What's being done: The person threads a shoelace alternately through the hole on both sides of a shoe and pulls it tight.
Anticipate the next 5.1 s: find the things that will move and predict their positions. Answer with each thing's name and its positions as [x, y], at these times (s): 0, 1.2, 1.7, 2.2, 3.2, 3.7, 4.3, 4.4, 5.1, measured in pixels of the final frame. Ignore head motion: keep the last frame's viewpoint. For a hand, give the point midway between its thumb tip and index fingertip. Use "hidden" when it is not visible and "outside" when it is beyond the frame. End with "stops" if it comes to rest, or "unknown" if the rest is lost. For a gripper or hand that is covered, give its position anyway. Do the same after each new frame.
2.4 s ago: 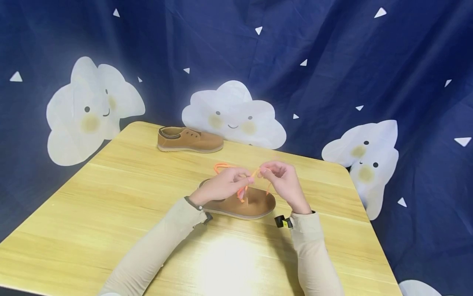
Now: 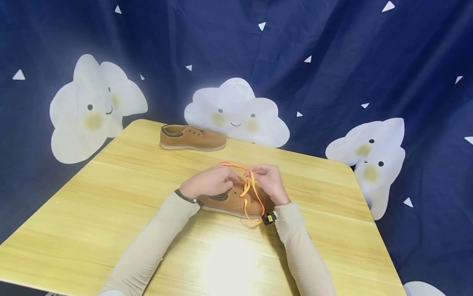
left hand: [235, 185] [238, 189] [237, 189] [239, 192] [234, 243] [222, 221] [246, 180] [246, 181] [237, 203]
right hand: [246, 172] [249, 180] [256, 207] [253, 208] [256, 208] [255, 204] [246, 184] [247, 184] [247, 202]

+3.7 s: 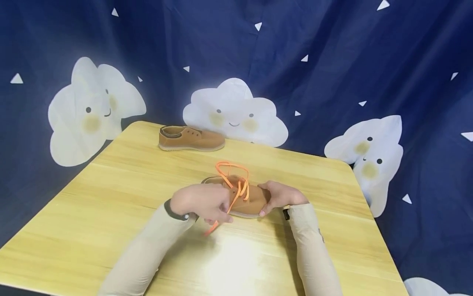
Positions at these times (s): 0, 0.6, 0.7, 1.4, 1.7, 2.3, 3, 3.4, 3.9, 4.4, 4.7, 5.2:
left hand: [221, 221] [245, 180] [245, 181] [236, 202] [234, 203] [232, 199] [234, 197] [235, 196] [236, 199] [234, 200] [234, 179] [229, 194]
right hand: [254, 203] [245, 184] [246, 184] [246, 202] [247, 203] [249, 201] [248, 203] [245, 187] [234, 201] [234, 203] [241, 187] [246, 175]

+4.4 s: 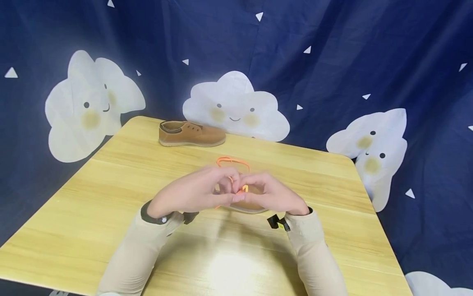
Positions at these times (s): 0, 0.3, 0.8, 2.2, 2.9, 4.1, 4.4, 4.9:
left hand: [236, 197] [235, 175] [230, 190] [232, 189] [229, 191] [217, 222] [212, 229] [209, 222]
right hand: [235, 200] [242, 183] [247, 171] [238, 185] [241, 174] [250, 197] [250, 195] [251, 190]

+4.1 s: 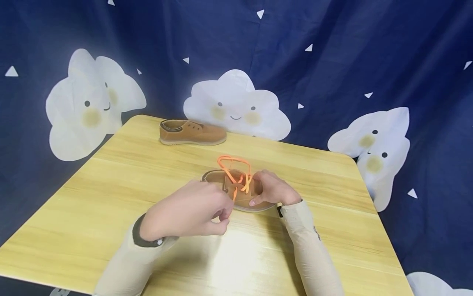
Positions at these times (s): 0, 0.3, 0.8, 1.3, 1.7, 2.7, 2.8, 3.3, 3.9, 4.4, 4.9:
left hand: [217, 222] [211, 229] [209, 221] [229, 196] [226, 194] [228, 193] [229, 193] [224, 197] [233, 198] [229, 196] [225, 184]
right hand: [250, 196] [250, 195] [251, 190] [238, 181] [235, 185] [235, 183] [236, 183] [240, 181] [241, 173] [253, 199] [253, 202]

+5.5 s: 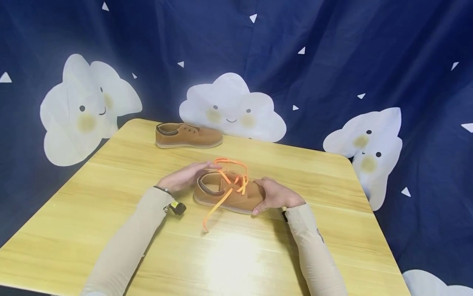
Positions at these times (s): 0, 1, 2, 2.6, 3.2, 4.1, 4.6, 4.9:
left hand: [213, 166] [209, 157] [212, 170] [217, 171] [223, 199] [227, 196] stops
right hand: [248, 202] [248, 203] [217, 208] [232, 192] [231, 185] [231, 185] [234, 184] [229, 185]

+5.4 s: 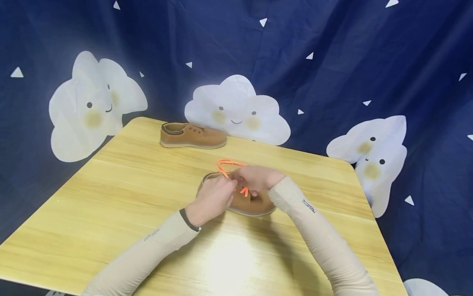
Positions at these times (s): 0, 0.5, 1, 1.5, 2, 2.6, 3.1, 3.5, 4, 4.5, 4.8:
left hand: [227, 193] [225, 196] [221, 201] [222, 203] [227, 198] [217, 166] [217, 159] [226, 158] [236, 169] [233, 178] [232, 179]
right hand: [234, 186] [238, 184] [248, 178] [255, 201] [255, 201] [256, 200] [255, 199] [249, 186] [241, 165] [241, 179] [239, 184]

